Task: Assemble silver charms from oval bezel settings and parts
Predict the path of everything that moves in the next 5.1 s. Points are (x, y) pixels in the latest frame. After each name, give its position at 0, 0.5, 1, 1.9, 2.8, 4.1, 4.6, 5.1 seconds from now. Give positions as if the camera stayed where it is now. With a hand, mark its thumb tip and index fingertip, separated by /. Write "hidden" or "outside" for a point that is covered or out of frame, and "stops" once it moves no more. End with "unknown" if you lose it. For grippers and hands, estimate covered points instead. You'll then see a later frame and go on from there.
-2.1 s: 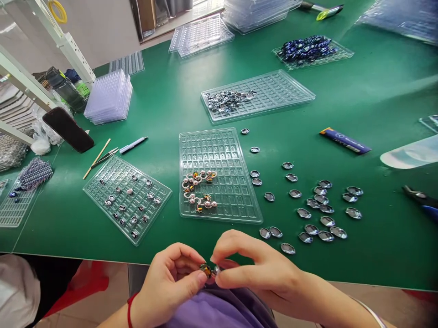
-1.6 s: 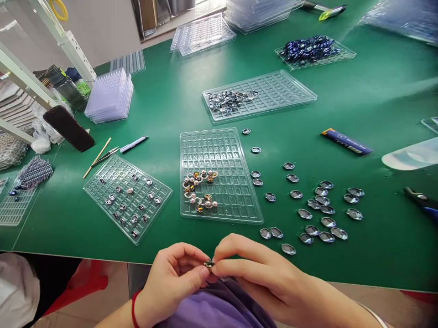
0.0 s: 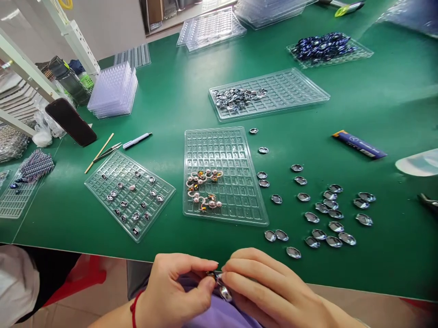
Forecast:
curved silver charm with ball ends: (220, 284) (218, 287) (214, 277) (215, 236) (216, 243) (247, 257) (200, 247) hidden
oval silver bezel setting: (281, 235) (281, 235) (281, 235) (281, 235) (282, 229) (247, 256) (197, 250) (219, 236)
left hand: (213, 280)/(221, 267) (211, 280)/(221, 268) (210, 273)/(221, 263) (225, 237)/(217, 230) (222, 244)/(220, 238) (254, 269)/(250, 251) (196, 247)/(194, 240) (224, 247)/(233, 245)
right hand: (236, 284)/(223, 290) (233, 284)/(222, 294) (233, 277)/(216, 277) (332, 222)/(321, 227) (296, 229)/(280, 227) (257, 264)/(255, 273) unknown

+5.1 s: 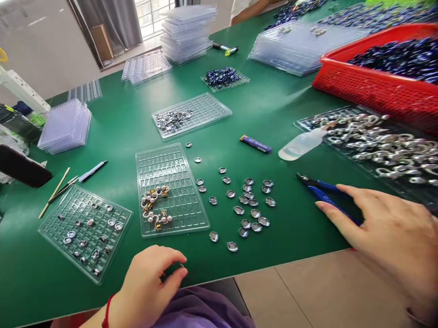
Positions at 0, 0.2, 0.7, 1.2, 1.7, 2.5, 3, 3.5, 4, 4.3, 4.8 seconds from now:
blue-handled cutting pliers: (325, 194) (337, 185) (331, 161) (337, 154) (344, 147) (371, 157) (384, 160) (383, 161) (379, 166) (377, 169) (366, 174)
oval silver bezel setting: (169, 264) (176, 257) (189, 245) stops
left hand: (179, 269)/(186, 264) (186, 255)/(192, 264) (184, 204)/(177, 218) (196, 172)/(199, 173) (217, 168)/(222, 170) (239, 168)/(240, 172) (205, 136)/(205, 139) (255, 162)/(254, 164) (262, 166)/(259, 169) (262, 162)/(261, 165) (248, 168)/(252, 172)
right hand: (321, 202)/(333, 187) (320, 203)/(337, 182) (311, 192)/(311, 173) unknown

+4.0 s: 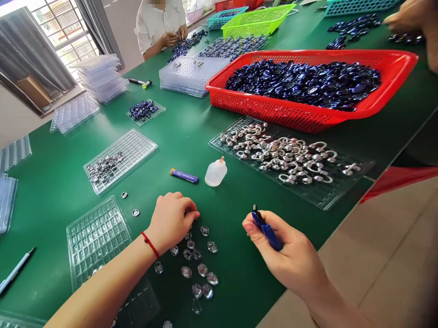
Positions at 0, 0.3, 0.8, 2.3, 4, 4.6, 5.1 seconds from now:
blue-handled cutting pliers: (267, 230) (268, 229) (267, 228) outside outside stops
left hand: (198, 213)/(197, 217) (194, 211)/(195, 215) (184, 223)/(189, 227) outside outside outside outside
right hand: (245, 222)/(246, 229) (244, 222)/(246, 230) (246, 223)/(245, 225) outside outside outside outside

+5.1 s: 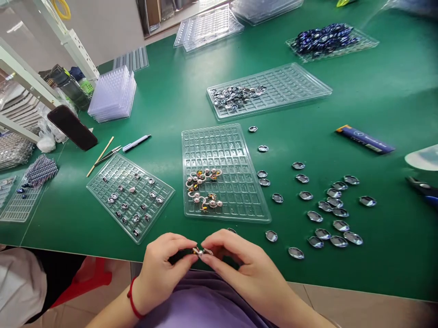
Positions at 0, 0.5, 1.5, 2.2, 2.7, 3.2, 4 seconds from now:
curved silver charm with ball ends: (198, 251) (203, 274) (213, 283) (219, 278) (214, 257) (214, 259) (229, 299)
oval silver bezel setting: (207, 251) (210, 276) hidden hidden hidden hidden hidden
left hand: (196, 253)/(198, 246) (208, 274)/(204, 266) (205, 281)/(213, 269) (207, 280)/(215, 260) (206, 271)/(212, 250) (204, 269)/(213, 253) (223, 311)/(220, 255)
right hand: (206, 252)/(205, 254) (212, 278)/(210, 278) (210, 277)/(217, 278) (209, 273)/(201, 284) (211, 256)/(203, 268) (212, 259)/(205, 273) (217, 283)/(203, 288)

